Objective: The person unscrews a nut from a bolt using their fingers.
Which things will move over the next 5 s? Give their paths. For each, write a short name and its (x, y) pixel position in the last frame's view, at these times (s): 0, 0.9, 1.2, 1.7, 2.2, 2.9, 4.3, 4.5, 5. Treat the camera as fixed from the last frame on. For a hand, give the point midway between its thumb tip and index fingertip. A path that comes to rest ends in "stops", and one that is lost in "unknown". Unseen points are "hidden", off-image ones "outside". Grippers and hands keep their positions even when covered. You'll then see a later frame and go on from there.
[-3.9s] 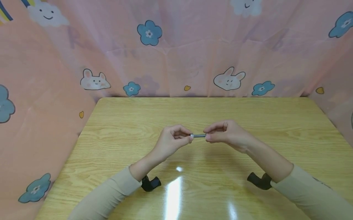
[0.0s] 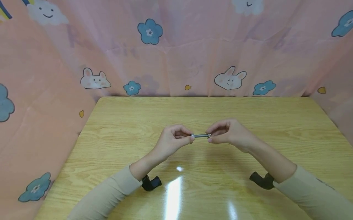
silver metal bolt: (200, 136) (201, 135) (201, 136) (201, 136) (201, 135) (200, 135) (195, 132) stops
silver hex nut: (210, 136) (210, 135) (211, 135) (209, 136) (210, 135) (214, 133) (222, 130) stops
right hand: (211, 136) (212, 134) (213, 137) (212, 136) (212, 137) (216, 134) (224, 133) stops

